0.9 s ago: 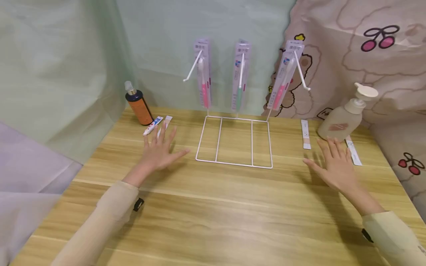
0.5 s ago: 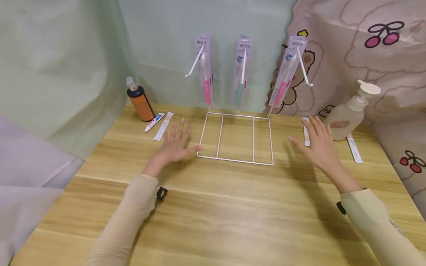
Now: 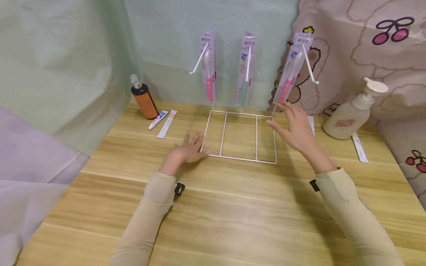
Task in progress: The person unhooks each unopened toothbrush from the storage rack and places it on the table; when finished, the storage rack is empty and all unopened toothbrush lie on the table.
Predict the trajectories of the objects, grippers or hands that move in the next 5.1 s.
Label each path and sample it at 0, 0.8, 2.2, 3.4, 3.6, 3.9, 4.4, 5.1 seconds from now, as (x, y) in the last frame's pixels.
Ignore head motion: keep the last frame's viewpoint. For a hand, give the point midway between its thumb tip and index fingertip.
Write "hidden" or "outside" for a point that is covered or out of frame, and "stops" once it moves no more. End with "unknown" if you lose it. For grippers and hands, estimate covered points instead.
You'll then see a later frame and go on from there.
packaged pink toothbrush: (209, 69) (209, 69) (208, 69) (216, 83) (214, 89) (209, 100) (209, 108) (216, 135)
right hand: (266, 112) (236, 102) (200, 88) (217, 110) (217, 117) (212, 129) (213, 139) (218, 165)

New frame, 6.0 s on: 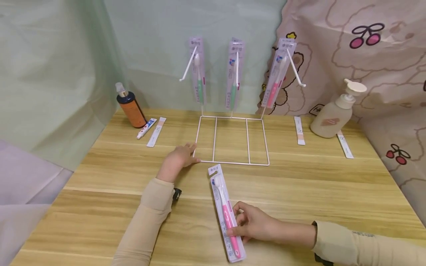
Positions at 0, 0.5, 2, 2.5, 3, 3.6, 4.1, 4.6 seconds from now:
packaged pink toothbrush: (226, 211) (215, 210) (207, 215) stops
right hand: (222, 227) (208, 222) (213, 204) (215, 142) (200, 101) (194, 83) (189, 87) (196, 95)

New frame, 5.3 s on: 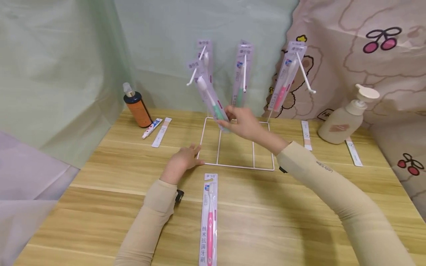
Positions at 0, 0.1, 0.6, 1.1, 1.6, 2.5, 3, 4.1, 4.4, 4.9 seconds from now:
packaged green toothbrush: (209, 94) (209, 100) (205, 114) (208, 119) (205, 119) (241, 185) (246, 214) (233, 217) stops
right hand: (212, 121) (211, 125) (208, 142) (213, 148) (213, 154) (240, 205) (241, 230) (232, 236) (234, 226) (227, 172)

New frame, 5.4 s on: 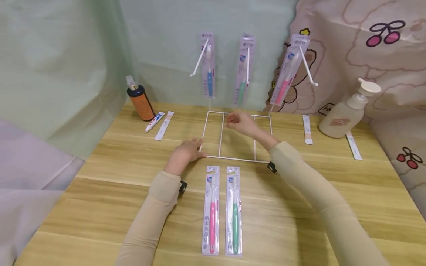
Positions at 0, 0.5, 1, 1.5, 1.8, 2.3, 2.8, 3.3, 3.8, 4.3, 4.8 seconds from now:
packaged blue toothbrush: (208, 66) (208, 66) (208, 67) (213, 71) (216, 73) (215, 81) (215, 92) (211, 103) (211, 107) (207, 112) (207, 112)
right hand: (219, 122) (202, 94) (200, 86) (206, 91) (212, 96) (215, 106) (218, 119) (217, 130) (213, 136) (209, 144) (212, 147)

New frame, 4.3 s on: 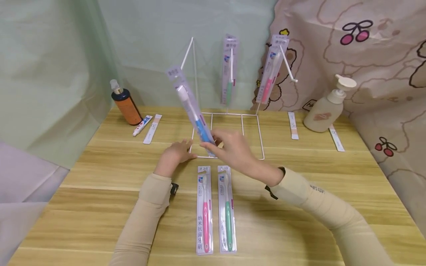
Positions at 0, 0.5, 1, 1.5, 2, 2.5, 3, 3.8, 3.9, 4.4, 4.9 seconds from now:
packaged blue toothbrush: (193, 112) (193, 112) (224, 142) (248, 182) (255, 204) (249, 208) (246, 208) stops
right hand: (197, 145) (200, 146) (227, 171) (247, 204) (249, 221) (247, 227) (248, 229) (246, 165) (246, 154) (234, 114) (225, 93)

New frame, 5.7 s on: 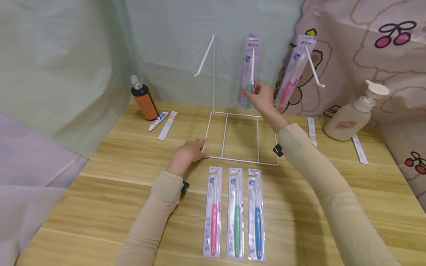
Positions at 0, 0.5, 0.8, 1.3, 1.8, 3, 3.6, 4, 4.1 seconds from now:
packaged green toothbrush: (249, 73) (254, 80) (257, 85) (261, 91) (264, 100) (264, 122) (265, 124) (270, 127) (273, 133)
right hand: (239, 89) (245, 102) (251, 108) (260, 116) (263, 127) (263, 155) (263, 157) (267, 161) (271, 166)

